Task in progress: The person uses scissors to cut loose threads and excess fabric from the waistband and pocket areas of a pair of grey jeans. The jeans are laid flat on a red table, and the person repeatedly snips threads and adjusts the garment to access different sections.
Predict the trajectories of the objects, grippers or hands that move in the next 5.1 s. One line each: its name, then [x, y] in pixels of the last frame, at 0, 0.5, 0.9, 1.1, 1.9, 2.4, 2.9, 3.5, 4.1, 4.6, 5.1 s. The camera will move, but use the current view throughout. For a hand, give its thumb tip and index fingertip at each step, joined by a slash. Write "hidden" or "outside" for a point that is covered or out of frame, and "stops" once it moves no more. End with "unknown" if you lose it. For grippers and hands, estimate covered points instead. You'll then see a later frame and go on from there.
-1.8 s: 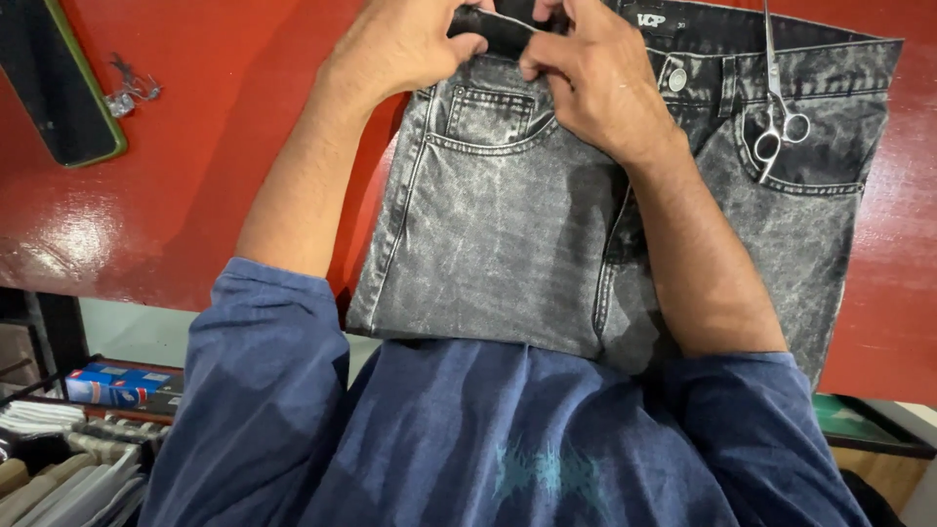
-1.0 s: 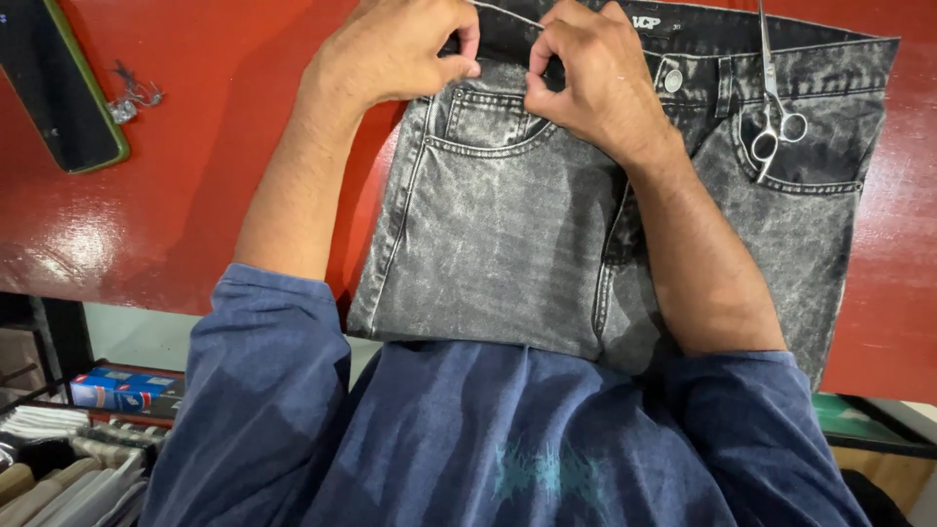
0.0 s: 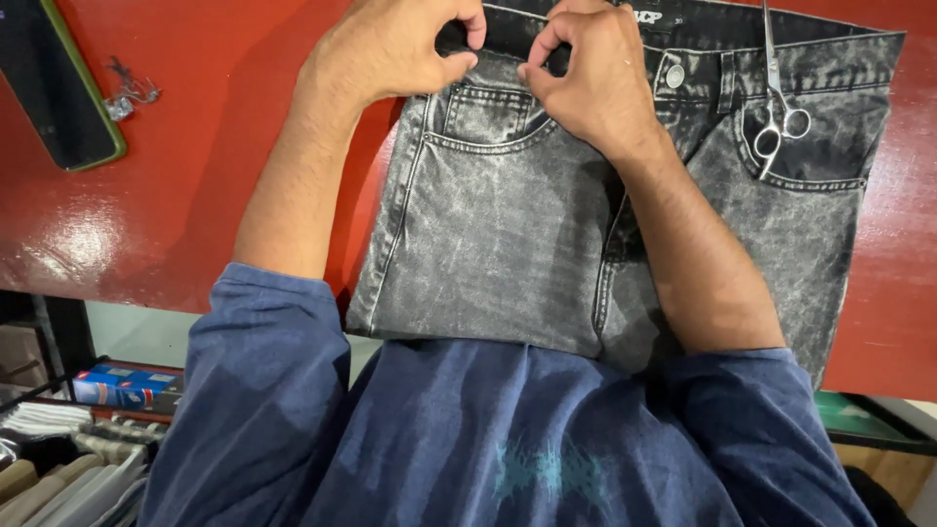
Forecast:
left hand: [472, 67]/[470, 47] [479, 64]/[468, 57] [485, 73]/[473, 59] [484, 70]/[466, 60] [477, 47]/[468, 46] [465, 35]/[463, 31] [461, 34]/[449, 32] [434, 46]/[442, 29] [456, 71]/[452, 52] [448, 66]/[438, 53] [458, 52]/[468, 33]
right hand: [516, 69]/[535, 68] [509, 68]/[536, 68] [517, 69]/[538, 72] [517, 68]/[540, 71] [525, 65]/[533, 58] [530, 115]/[537, 67] [543, 135]/[532, 66] [544, 134]/[536, 67] [537, 129]/[530, 65] [538, 131]/[531, 65] [522, 95]/[544, 84]

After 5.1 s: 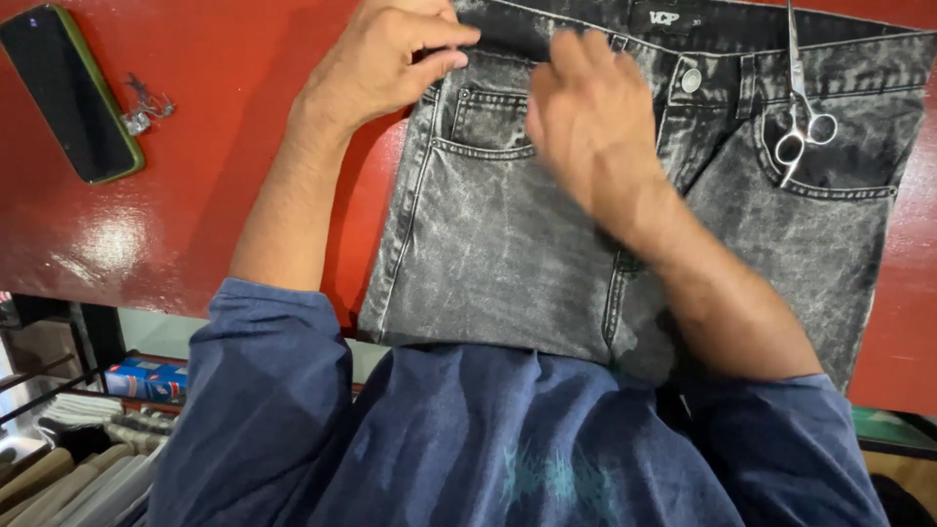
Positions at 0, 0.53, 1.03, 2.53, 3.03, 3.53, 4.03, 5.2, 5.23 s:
grey acid-wash jeans: [632, 198] [632, 199] [632, 200] [505, 230] [566, 237] [617, 200] [640, 190] [679, 182] [679, 183]
silver scissors: [798, 95] [798, 95] [798, 95] [798, 95] [798, 95] [783, 91] [813, 80] [688, 100] [688, 103]
left hand: [468, 60]/[478, 41] [446, 41]/[457, 52] [484, 49]/[459, 46] [460, 101]/[442, 51] [416, 63]/[378, 61] [444, 3]/[429, 4] [632, 16]/outside [649, 63]/[608, 11] [654, 64]/[607, 13]
right hand: [533, 102]/[556, 92] [529, 66]/[547, 66] [527, 70]/[547, 66] [496, 171]/[491, 86] [499, 144]/[482, 80] [783, 134]/[808, 112] [831, 146]/[827, 149] [649, 154]/[687, 110] [646, 156]/[685, 111]

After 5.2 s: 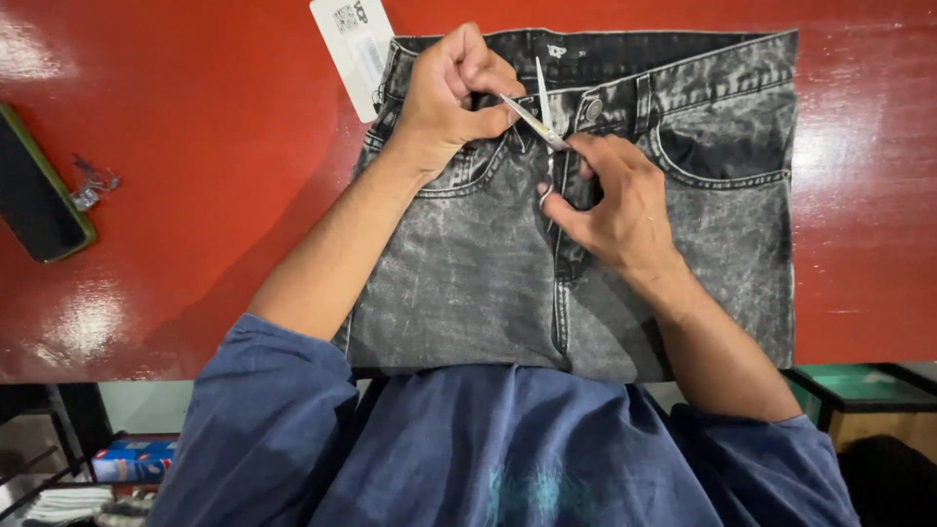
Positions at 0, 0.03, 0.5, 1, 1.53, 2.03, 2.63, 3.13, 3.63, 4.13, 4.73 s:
silver scissors: [555, 142] [554, 145] [549, 154] [551, 154] [634, 124] [746, 107] [849, 219] [786, 224] [792, 179] [744, 113] [687, 141]
left hand: [518, 116]/[474, 81] [521, 118]/[473, 83] [527, 126]/[472, 88] [529, 127]/[472, 90] [531, 94]/[495, 79] unknown
right hand: [544, 187]/[566, 147] [542, 188]/[564, 148] [532, 199]/[558, 158] [532, 198]/[558, 162] [606, 155]/[634, 124] [690, 129]/[724, 118] [791, 229]/[818, 215] [741, 239]/[762, 224] [735, 198]/[749, 199] [702, 148]/[731, 119] [666, 183]/[684, 158]

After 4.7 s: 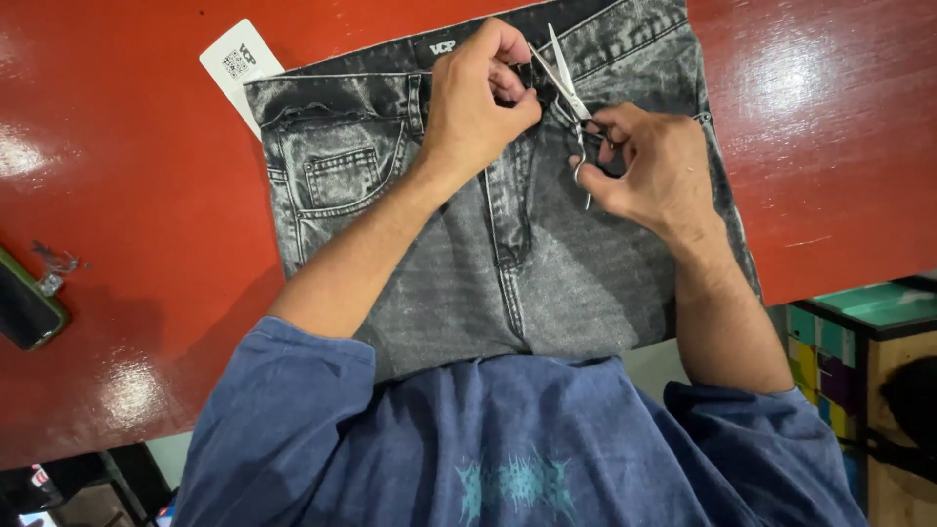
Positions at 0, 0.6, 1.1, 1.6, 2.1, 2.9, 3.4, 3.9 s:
left hand: [533, 94]/[521, 67] [545, 93]/[522, 77] [523, 99]/[524, 80] [519, 87]/[515, 67] [533, 75]/[479, 49] [540, 89]/[481, 58] stops
right hand: [577, 155]/[591, 126] [585, 153]/[601, 132] [588, 153]/[602, 133] [586, 157]/[597, 130] [573, 160]/[596, 128] [557, 159]/[579, 121] [557, 157]/[578, 118] [558, 151]/[577, 120]

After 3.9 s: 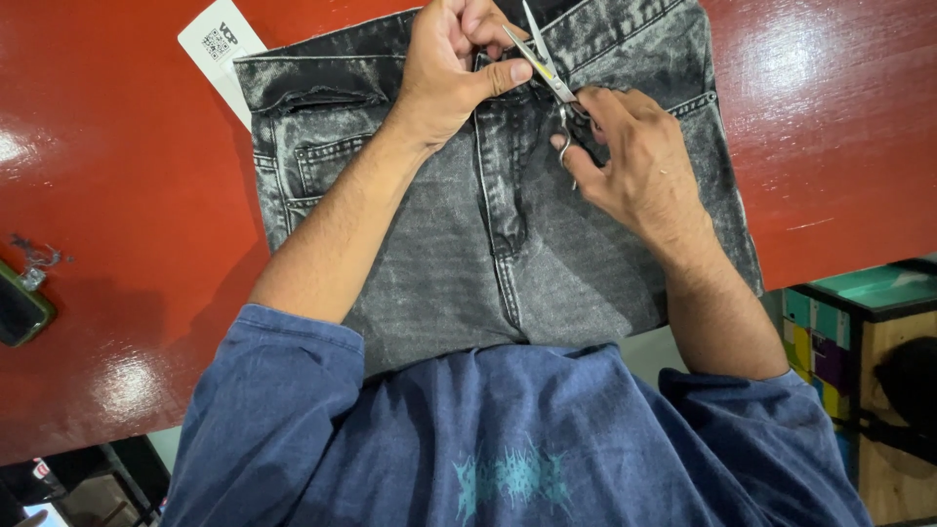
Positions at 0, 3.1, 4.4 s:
silver scissors: [562, 94] [642, 65] [647, 47]
left hand: [537, 65]/[470, 40] [37, 249]/[37, 248] [291, 136]/[302, 147]
right hand: [557, 136]/[576, 103] [610, 105]/[637, 83] [621, 81]/[638, 65]

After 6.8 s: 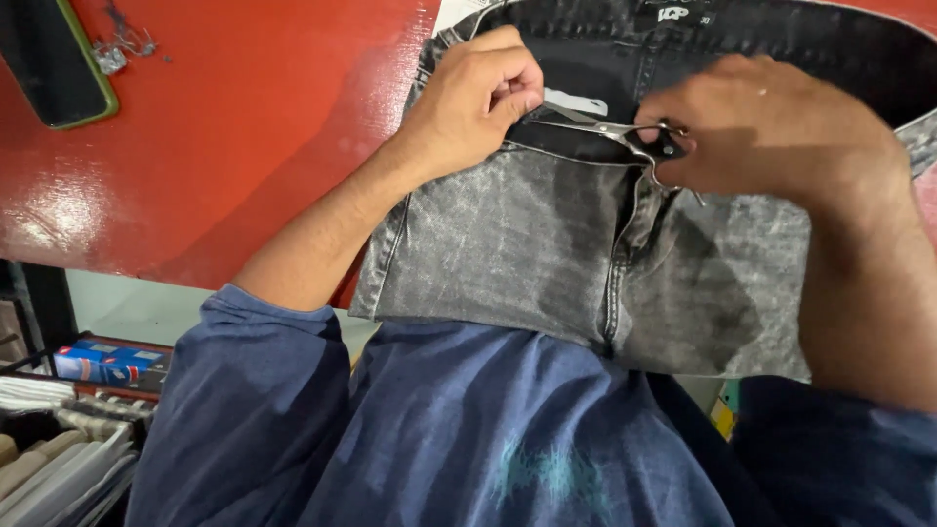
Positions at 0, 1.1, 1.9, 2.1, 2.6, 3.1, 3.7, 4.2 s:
grey acid-wash jeans: [630, 190] [627, 187] [639, 182] [639, 182] [644, 178] [641, 163] [629, 171] [625, 177]
silver scissors: [622, 135] [594, 121] [636, 101] [614, 111] [621, 106] [623, 55] [593, 142] [582, 136]
left hand: [540, 96]/[529, 107] [539, 84]/[528, 98] [102, 60]/[43, 35] [428, 82]/[440, 91] [528, 101]/[486, 120] [549, 96]/[537, 72] [538, 89]/[523, 96] [545, 103]/[527, 92]
right hand: [668, 170]/[657, 152] [631, 153]/[632, 142] [614, 155]/[636, 114] [602, 163]/[622, 119] [623, 159]/[638, 119] [618, 116]/[623, 67] [588, 202]/[610, 155] [578, 201]/[604, 162]

